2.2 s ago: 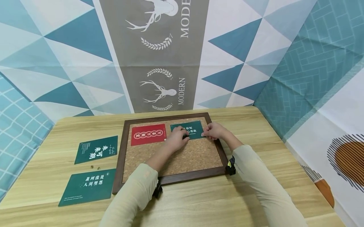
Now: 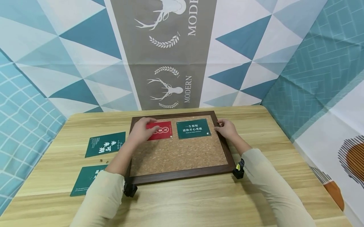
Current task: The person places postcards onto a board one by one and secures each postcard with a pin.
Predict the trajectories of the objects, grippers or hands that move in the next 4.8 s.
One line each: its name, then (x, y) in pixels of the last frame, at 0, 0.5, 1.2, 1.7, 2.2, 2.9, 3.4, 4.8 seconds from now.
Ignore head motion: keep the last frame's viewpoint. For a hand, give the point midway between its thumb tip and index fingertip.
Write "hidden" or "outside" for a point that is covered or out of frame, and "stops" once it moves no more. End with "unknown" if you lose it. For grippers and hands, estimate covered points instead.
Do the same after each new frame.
green postcard with large white calligraphy (未来可期): (106, 144) (106, 144) (106, 144) (106, 144) (106, 144) (105, 143) (105, 144) (104, 137)
left hand: (153, 125) (137, 124) (109, 128) (96, 133) (86, 140) (86, 148) (84, 148) (81, 140)

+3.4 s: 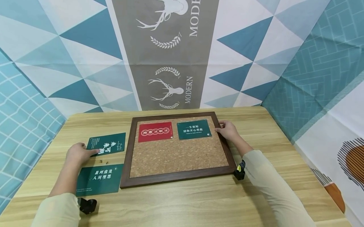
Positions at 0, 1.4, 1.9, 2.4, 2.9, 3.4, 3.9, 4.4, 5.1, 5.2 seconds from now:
green postcard with large white calligraphy (未来可期): (106, 144) (105, 138) (109, 138) (114, 139) (119, 139) (128, 142) (134, 143) (139, 145) (147, 149) (148, 149)
left hand: (84, 149) (81, 140) unknown

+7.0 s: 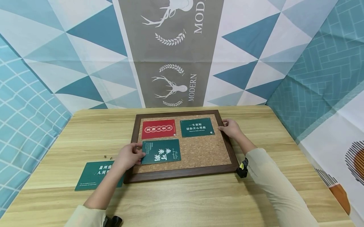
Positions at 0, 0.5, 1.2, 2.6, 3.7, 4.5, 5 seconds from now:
small gold pushpin: (105, 157) (105, 157) (105, 157) (105, 157) (105, 155) (106, 150) (109, 148)
left hand: (139, 151) (139, 151) (139, 153) (98, 152) (99, 156) (100, 152) (104, 150)

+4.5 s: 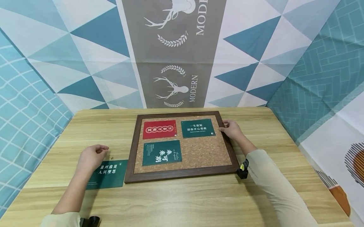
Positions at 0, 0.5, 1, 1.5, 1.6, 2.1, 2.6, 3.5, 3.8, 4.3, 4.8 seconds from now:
small gold pushpin: (108, 149) (111, 147) (116, 145) (120, 145) (121, 145) (125, 145) (129, 145) (136, 145) (137, 145) (139, 144) (141, 144)
left hand: (102, 151) (106, 150) (111, 146) (115, 146) (115, 146) (120, 146) (124, 147) (131, 147) (132, 146) (134, 146) (136, 145)
right hand: (219, 125) (219, 125) (219, 124) (215, 124) (214, 124) (203, 126) (192, 130) (177, 135) (174, 137) (170, 140) (168, 143)

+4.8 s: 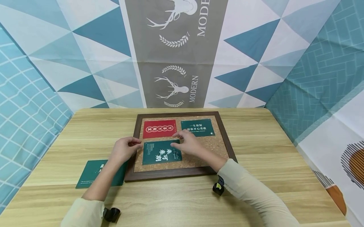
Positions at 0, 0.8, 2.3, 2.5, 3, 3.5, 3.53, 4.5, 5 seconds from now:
left hand: (137, 145) (140, 145) stops
right hand: (168, 142) (164, 147) (163, 152) stops

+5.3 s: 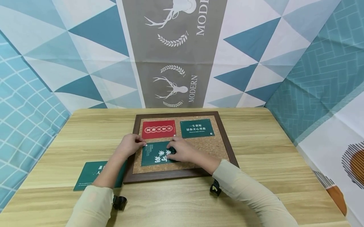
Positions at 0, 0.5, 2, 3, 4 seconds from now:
left hand: (141, 145) (141, 144) (132, 144) (113, 150) (88, 161)
right hand: (163, 154) (163, 154) (184, 140) (204, 132) (220, 134)

